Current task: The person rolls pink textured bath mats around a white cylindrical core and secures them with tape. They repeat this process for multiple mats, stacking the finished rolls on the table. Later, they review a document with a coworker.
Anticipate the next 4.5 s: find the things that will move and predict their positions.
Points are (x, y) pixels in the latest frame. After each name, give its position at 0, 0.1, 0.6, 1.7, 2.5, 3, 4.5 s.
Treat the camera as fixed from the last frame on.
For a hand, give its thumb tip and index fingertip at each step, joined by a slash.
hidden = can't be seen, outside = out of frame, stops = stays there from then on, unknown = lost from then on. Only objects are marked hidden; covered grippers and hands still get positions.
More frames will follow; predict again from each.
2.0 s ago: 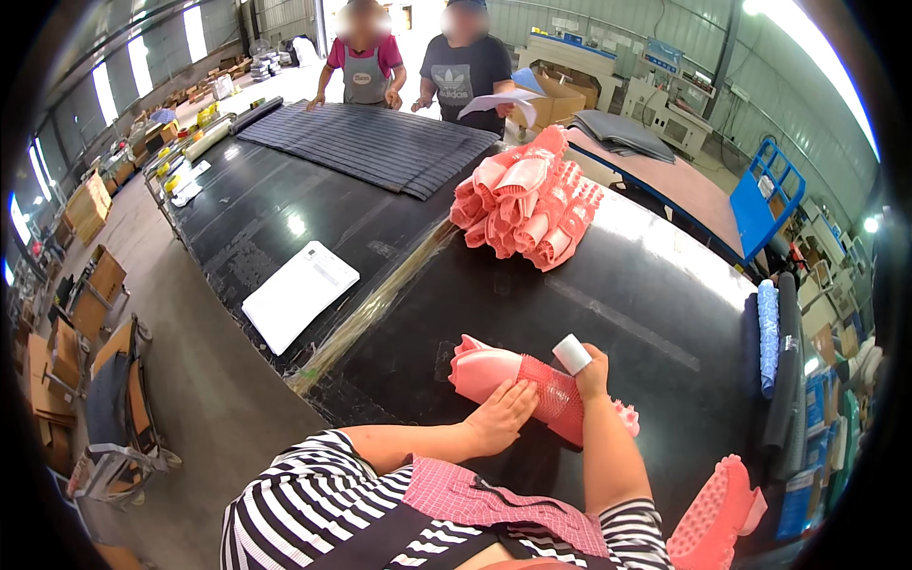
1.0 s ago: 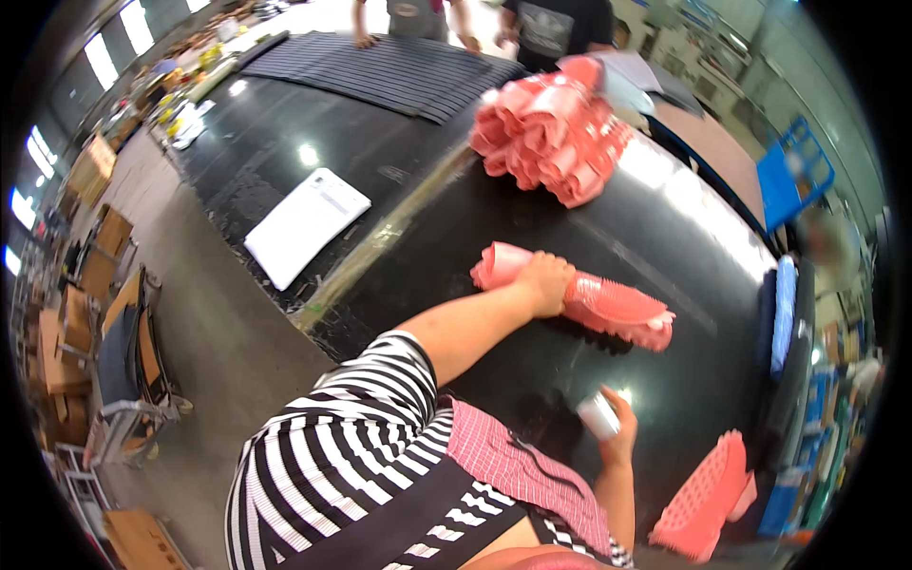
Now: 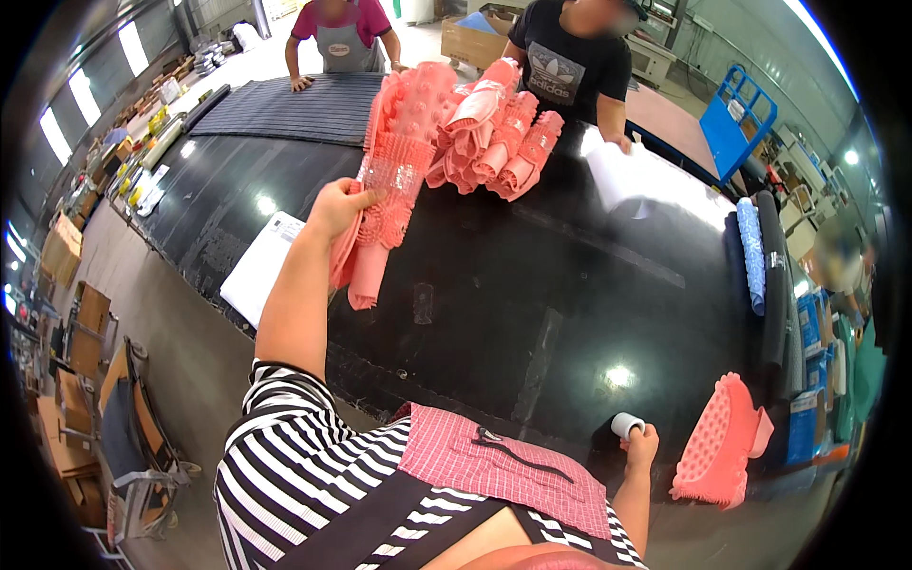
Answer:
rolled pink bath mat: (392, 178) (402, 174) (408, 233) (368, 225) stops
printed paper sheets: (627, 174) (627, 174) (627, 174) (627, 174) (609, 224) (597, 234) (578, 253)
left hand: (382, 193)/(371, 196) (389, 188)/(378, 190) (391, 235)/(393, 239) (490, 366)/(499, 352) (492, 370)/(499, 355) (516, 273)/(515, 260) (532, 270)/(530, 256)
right hand: (634, 427)/(632, 427) (632, 426)/(630, 427) (633, 430)/(630, 432) (640, 373)/(644, 368) (624, 260)/(649, 262) (583, 301)/(598, 280) (594, 292)/(606, 276)

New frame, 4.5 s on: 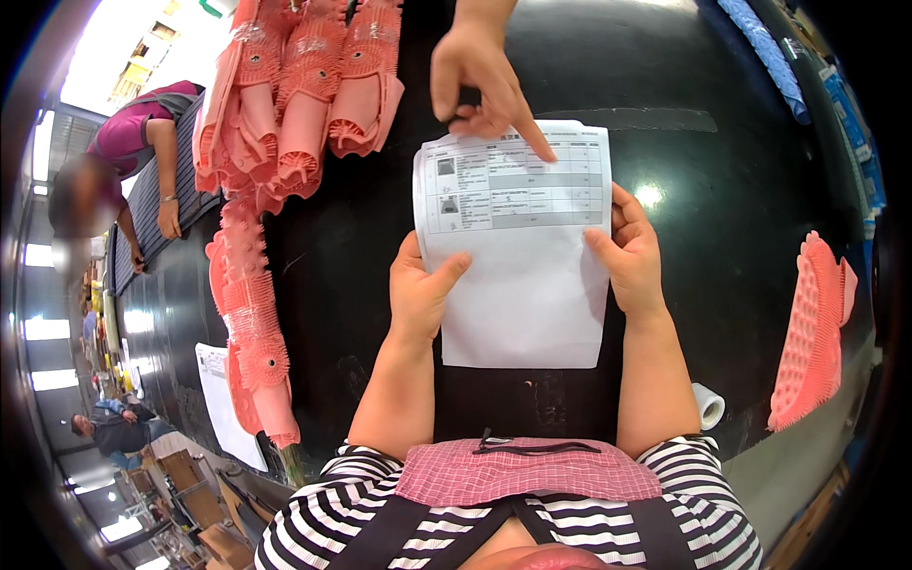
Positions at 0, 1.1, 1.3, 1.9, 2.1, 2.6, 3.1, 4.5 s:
printed paper sheets: (517, 247) (519, 254) (519, 252) (521, 254) (521, 254) (522, 256) (525, 255) (535, 266)

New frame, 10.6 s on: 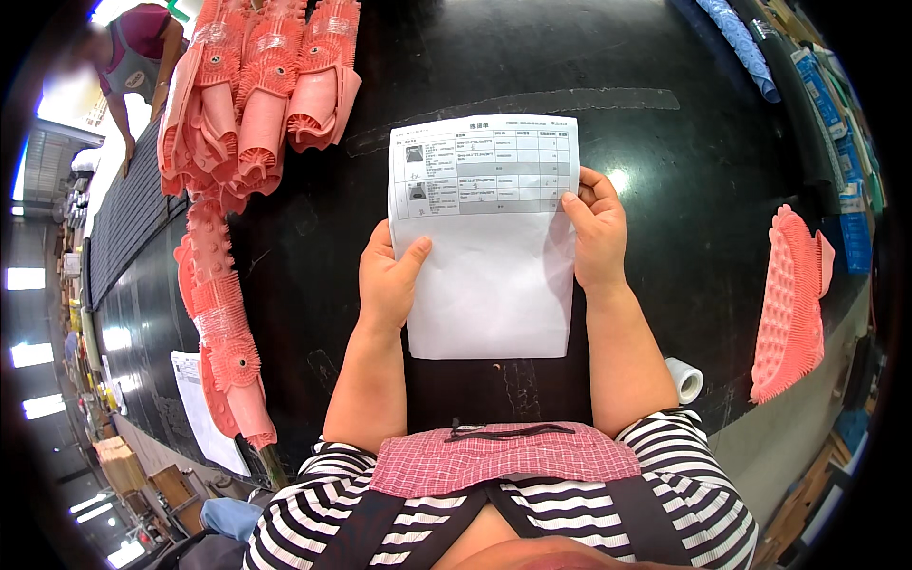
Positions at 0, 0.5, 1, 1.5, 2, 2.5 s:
left hand: (426, 238)/(424, 220) (427, 237)/(423, 220) (406, 228)/(381, 200) outside outside unknown
right hand: (568, 193)/(566, 170) (567, 193)/(564, 169) (547, 207)/(552, 158) (545, 206)/(551, 156) (548, 205)/(555, 159) (553, 205)/(561, 161)

